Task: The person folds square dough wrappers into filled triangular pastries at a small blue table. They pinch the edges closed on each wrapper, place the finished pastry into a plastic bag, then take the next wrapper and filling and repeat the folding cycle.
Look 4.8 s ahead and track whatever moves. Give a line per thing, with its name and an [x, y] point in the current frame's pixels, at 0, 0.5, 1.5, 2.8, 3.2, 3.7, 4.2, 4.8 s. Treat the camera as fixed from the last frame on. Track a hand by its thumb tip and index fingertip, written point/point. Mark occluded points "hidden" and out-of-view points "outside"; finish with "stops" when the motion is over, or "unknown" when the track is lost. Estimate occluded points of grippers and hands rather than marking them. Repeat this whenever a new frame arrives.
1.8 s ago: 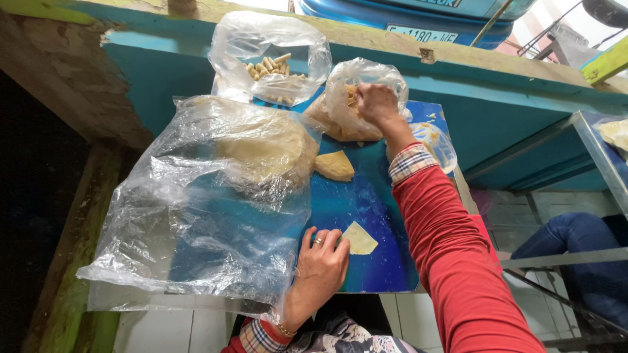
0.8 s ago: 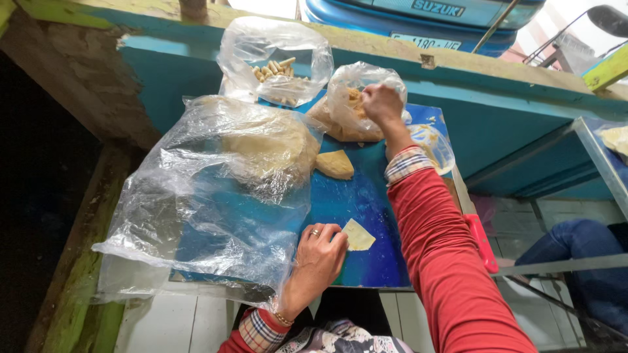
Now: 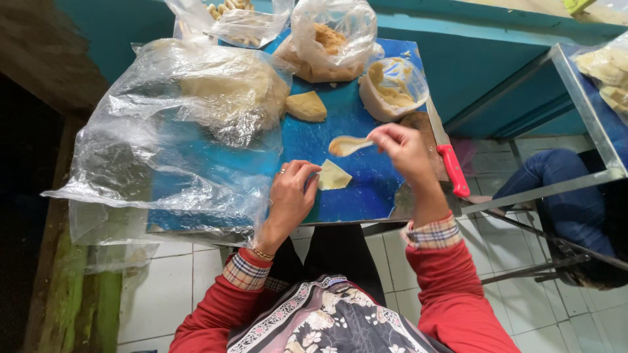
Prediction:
small plastic spoon: [350, 145] [346, 170] hidden [329, 39] stops
left hand: [316, 177]/[317, 170] [322, 184]/[327, 176] [322, 189]/[324, 175] [327, 183]/[323, 179] [326, 183]/[323, 181] [327, 172]/[324, 172] [327, 177]/[325, 177] [327, 185]/[325, 180]
right hand: [375, 136]/[371, 138] [365, 166]/[361, 160] [335, 40]/[326, 21] [337, 190]/[336, 178] [331, 188]/[331, 180] [332, 177]/[336, 173] stops

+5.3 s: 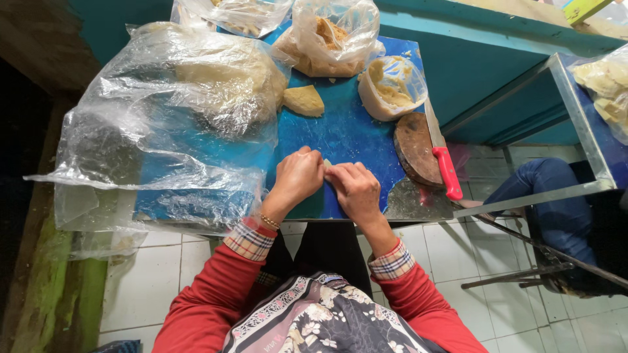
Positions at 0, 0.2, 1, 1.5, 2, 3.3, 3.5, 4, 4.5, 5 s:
pale dough wrapper: [326, 167] [329, 169] [320, 161] [295, 10] hidden hidden hidden hidden hidden hidden
pale dough wrapper: hidden hidden hidden hidden hidden [341, 91] [331, 143] [338, 174] [348, 158] [327, 160]
pale dough wrapper: hidden hidden hidden hidden hidden hidden hidden [336, 176] [316, 180] [310, 184]
left hand: [321, 163]/[318, 165] [327, 170]/[324, 170] [313, 156]/[319, 148] [315, 169]/[319, 160] [316, 172]/[321, 163] [315, 116]/[318, 102] [333, 137]/[331, 137] [327, 170]/[331, 170] [302, 177]/[307, 178] [300, 186]/[302, 183]
right hand: [328, 177]/[329, 171] [332, 171]/[331, 166] [326, 179]/[327, 159] [302, 17]/[299, 11] [314, 113]/[318, 102] [349, 85]/[348, 82] [337, 143]/[339, 136] [352, 161]/[345, 160] [358, 150]/[354, 150] [344, 173]/[338, 164]

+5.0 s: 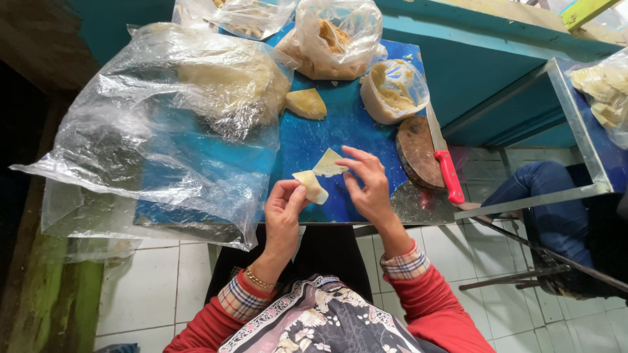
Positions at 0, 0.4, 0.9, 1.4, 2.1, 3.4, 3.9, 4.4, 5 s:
pale dough wrapper: [311, 186] [345, 191] [333, 178] [335, 172] [332, 160] [332, 172] [321, 157] [311, 150] [333, 152]
left hand: [301, 189]/[304, 186] [329, 203]/[322, 193] [321, 180]/[321, 165] [319, 168]/[311, 161] [320, 136]/[319, 132] [321, 169]/[312, 167] [311, 154]/[310, 141] [306, 144]/[306, 141] [332, 157]/[338, 133]
right hand: [346, 176]/[339, 166] [357, 194]/[361, 183] [338, 175]/[338, 161] [345, 159]/[345, 151] [342, 151]/[345, 153] [347, 180]/[349, 178] [335, 169]/[338, 164] [337, 152]/[334, 149] [344, 162]/[338, 152]

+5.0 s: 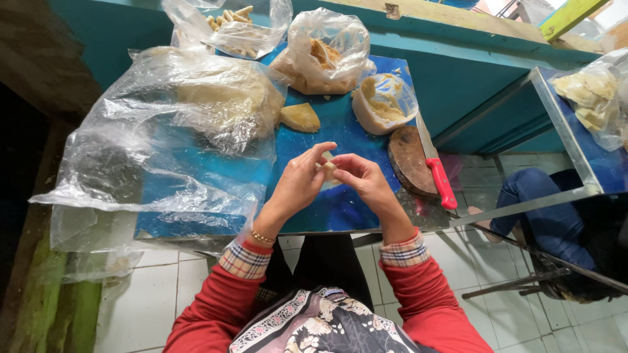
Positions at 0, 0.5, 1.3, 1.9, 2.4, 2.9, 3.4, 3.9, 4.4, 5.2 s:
small plastic spoon: [324, 54] [324, 54] [324, 54] [324, 54] [324, 54] [324, 54] [334, 55] [344, 56] [347, 56] [346, 61]
left hand: [327, 168]/[332, 145] [314, 165]/[323, 145] [314, 188]/[321, 180] [316, 189]/[321, 174] [317, 190]/[322, 175] [314, 191]/[324, 173] [318, 199]/[324, 182] [313, 191]/[321, 177] stops
right hand: [339, 173]/[333, 163] [331, 168]/[334, 164] [396, 129]/[392, 123] [356, 164]/[334, 148] [354, 157]/[328, 143] [339, 49]/[341, 43] [331, 47]/[329, 46] [354, 49]/[355, 53] [360, 50]/[361, 52] [357, 58]/[357, 58]

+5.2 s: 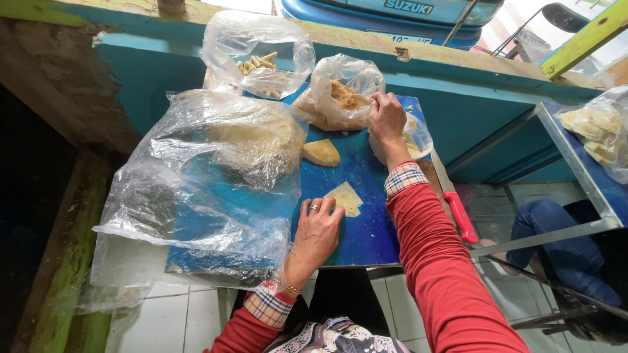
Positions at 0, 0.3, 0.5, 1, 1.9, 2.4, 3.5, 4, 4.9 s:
small plastic spoon: [361, 100] [361, 101] [360, 101] [366, 104] [352, 199] [359, 91] [348, 99] stops
left hand: [334, 222]/[340, 212] [333, 222]/[339, 212] [333, 220]/[340, 211] [335, 215]/[339, 209] [326, 213]/[335, 200] [326, 213]/[326, 205] [335, 205]/[332, 205] [334, 208]/[333, 206] [334, 214]/[333, 215]
right hand: [371, 96]/[371, 96] [373, 96]/[372, 94] [374, 96]/[372, 96] [377, 100]/[375, 102] [367, 197]/[364, 196] [370, 85]/[372, 85] [352, 208]/[353, 204] [346, 210]/[349, 200] [345, 218]/[344, 214]

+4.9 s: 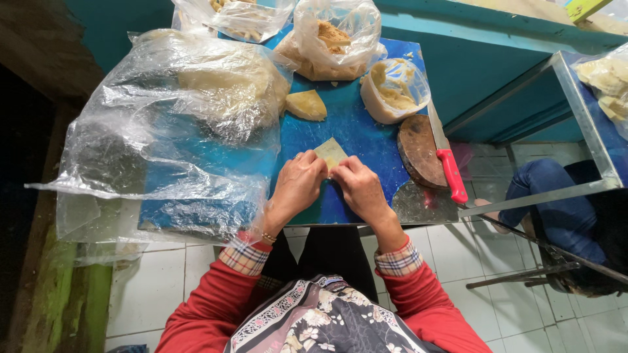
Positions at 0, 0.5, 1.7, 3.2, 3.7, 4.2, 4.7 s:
pale dough wrapper: [329, 173] [328, 180] [331, 178] [336, 181] [335, 180] [334, 182] [334, 187]
left hand: [323, 172]/[322, 173] [324, 178]/[322, 173] [325, 176]/[321, 168] [329, 182]/[328, 182] stops
right hand: [334, 177]/[333, 172] [331, 181]/[334, 177] [335, 183]/[336, 177] [347, 183]/[346, 178] [337, 182]/[339, 178] [336, 186]/[337, 182] [336, 191]/[340, 186]

